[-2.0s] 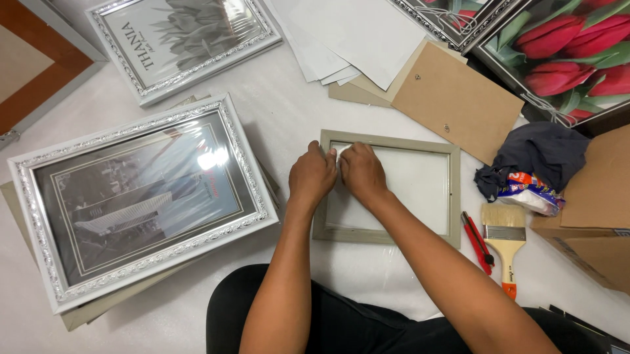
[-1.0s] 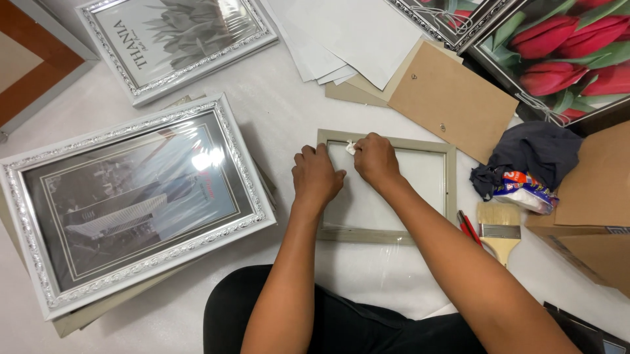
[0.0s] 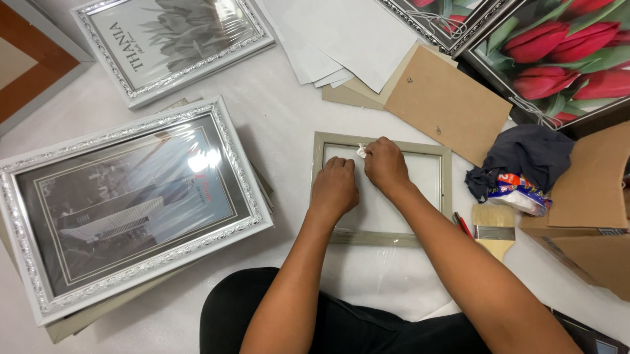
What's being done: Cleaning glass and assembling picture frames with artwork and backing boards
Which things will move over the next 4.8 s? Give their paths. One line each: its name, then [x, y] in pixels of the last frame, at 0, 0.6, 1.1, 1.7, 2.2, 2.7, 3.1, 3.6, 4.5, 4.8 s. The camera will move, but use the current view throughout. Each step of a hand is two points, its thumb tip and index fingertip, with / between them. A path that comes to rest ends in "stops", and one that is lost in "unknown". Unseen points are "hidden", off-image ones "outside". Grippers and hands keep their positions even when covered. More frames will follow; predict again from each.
white wiping tissue: [362, 150] [380, 206] [379, 165] [396, 170] [401, 213] [409, 158] [422, 212] [498, 193] stops
left hand: [347, 189]/[349, 167] [352, 189]/[349, 168] [351, 194]/[354, 175] [353, 199]/[356, 176] [359, 201]/[357, 176] [362, 202]/[358, 176] [364, 203]/[359, 177] [348, 179]/[340, 160] [353, 199]/[341, 162] [353, 198]/[342, 163]
right hand: [371, 155]/[367, 153] [387, 213]/[383, 210] [388, 172]/[385, 171] [404, 178]/[400, 174] [410, 219]/[404, 215] [415, 164]/[412, 161] [431, 216]/[426, 214] [408, 212]/[420, 187] [395, 224]/[398, 201] [397, 223]/[400, 198]

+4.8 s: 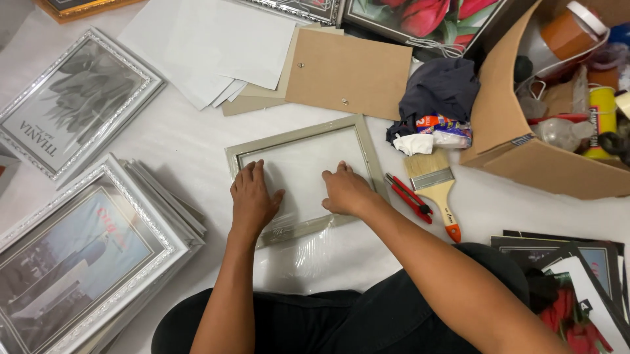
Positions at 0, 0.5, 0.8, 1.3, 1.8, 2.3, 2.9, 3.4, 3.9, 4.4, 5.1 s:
grey-beige picture frame with glass: [306, 179] [304, 172] [295, 173] [316, 186] stops
city building print with black border: [576, 258] [576, 258] [576, 258] [576, 258] [576, 258] [576, 258] [574, 265] [574, 267] [543, 234] [395, 249] [309, 300]
left hand: [281, 192]/[261, 164] [283, 209]/[269, 190] [282, 220]/[270, 202] [347, 260]/[319, 215] [366, 288]/[340, 229] [339, 256]/[296, 215] [338, 255]/[300, 217] [336, 251]/[299, 214] [340, 255]/[303, 216] [362, 271]/[297, 209] [238, 259]/[246, 263]
right hand: [326, 202]/[328, 176] [330, 197]/[330, 179] [347, 197]/[347, 178] [311, 245]/[310, 235] [310, 269]/[308, 254] [459, 231]/[458, 210] [504, 255]/[503, 230] [521, 248]/[522, 250] [576, 203]/[581, 194] [476, 179]/[466, 191] [335, 236]/[332, 216]

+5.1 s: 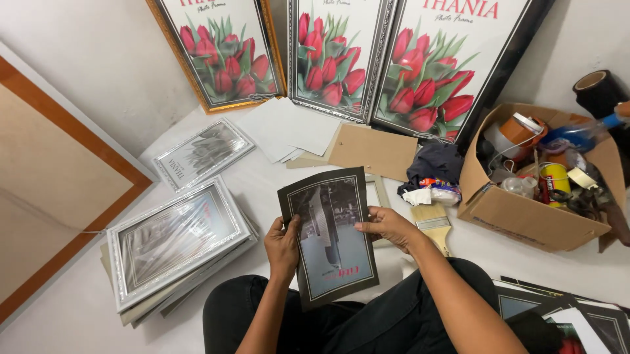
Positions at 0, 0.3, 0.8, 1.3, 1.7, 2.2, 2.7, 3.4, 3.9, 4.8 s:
city building print with black border: [330, 236] [329, 238] [319, 242] [326, 253] [318, 220] [299, 185] [295, 178] [321, 202] [321, 212] [337, 182]
left hand: [296, 216]/[299, 221] [288, 216]/[293, 220] [268, 215]/[275, 216] [286, 210]/[290, 211] [287, 200]/[290, 203] [269, 184]/[272, 187] [260, 182]/[263, 185] [297, 188]/[297, 188] [301, 192]/[302, 193] [280, 198]/[289, 181]
right hand: [354, 227]/[355, 220] [355, 222]/[367, 230] [356, 230]/[369, 239] [365, 217]/[364, 211] [353, 205]/[359, 209] [337, 206]/[342, 211] [341, 199]/[350, 208] [351, 183]/[359, 191] [365, 170]/[365, 182] [400, 178]/[397, 175]

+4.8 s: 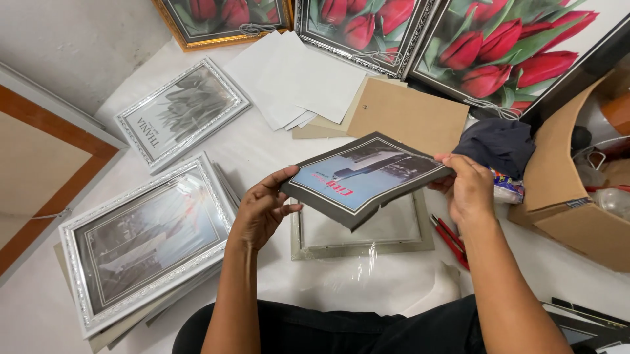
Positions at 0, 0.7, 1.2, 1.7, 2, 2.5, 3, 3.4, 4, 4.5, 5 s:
city building print with black border: [366, 177] [368, 162] [359, 199] [361, 207] [356, 204] [356, 204] [357, 207] [357, 209] [361, 209] [357, 208] [355, 209]
left hand: [284, 199]/[295, 168] [306, 190]/[307, 194] [308, 226]/[291, 210] [313, 234]/[293, 193] [313, 236]/[296, 196] [339, 223]/[329, 193] [348, 211]/[328, 193] [354, 214]/[329, 180] [343, 221]/[320, 181] [335, 215]/[302, 182] [334, 216]/[300, 183]
right hand: [448, 161]/[442, 155] [416, 175]/[423, 179] [409, 210]/[423, 196] [414, 215]/[426, 191] [399, 218]/[411, 196] [377, 224]/[383, 189] [358, 213]/[376, 188] [360, 202]/[360, 178] [407, 188]/[410, 172] [391, 189]/[394, 176] [386, 193]/[392, 174]

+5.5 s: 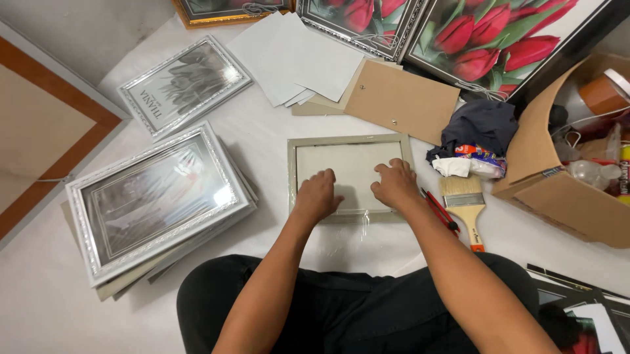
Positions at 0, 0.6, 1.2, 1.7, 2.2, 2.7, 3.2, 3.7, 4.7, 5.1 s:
grey-beige picture frame with glass: [351, 177] [351, 177] [351, 177] [351, 177] [351, 177] [351, 177] [352, 181] [352, 191] [342, 182] [342, 182]
left hand: [340, 199]/[331, 183] [344, 243]/[341, 243] [343, 243]/[342, 243] [339, 207]/[333, 210] [335, 188]/[330, 161] [341, 211]/[322, 182] [317, 194]/[288, 177] [314, 195]/[280, 174] [341, 206]/[324, 176] [342, 206]/[323, 174]
right hand: [377, 184]/[378, 171] [374, 256]/[376, 252] [370, 254]/[371, 252] [354, 264]/[355, 251] [384, 195]/[392, 156] [357, 211]/[360, 186] [390, 183]/[413, 168] [391, 182]/[417, 171] [427, 141]/[439, 150] [402, 141]/[435, 149]

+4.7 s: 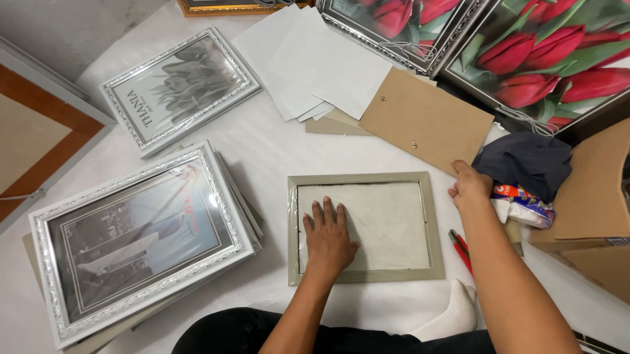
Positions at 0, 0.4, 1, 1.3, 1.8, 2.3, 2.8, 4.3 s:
grey-beige picture frame with glass: [363, 227] [363, 227] [363, 227] [363, 227] [363, 227] [363, 227] [363, 227] [370, 239]
brown backing board: [426, 121] [422, 115] [443, 90] [430, 166] [371, 282] [376, 287] [371, 266] [369, 236]
left hand: [357, 245]/[338, 207] [358, 244]/[337, 204] [358, 243]/[339, 204] [274, 202]/[291, 202] [307, 257]/[284, 242] [323, 261]/[302, 243] [347, 320]/[342, 259] [323, 262]/[322, 255]
right hand: [453, 163]/[464, 173] [427, 166]/[463, 176] [489, 140]/[485, 138] [499, 210]/[505, 190] [436, 286]/[434, 269] [423, 318]/[423, 267] [411, 285]/[418, 244] [413, 264]/[417, 233]

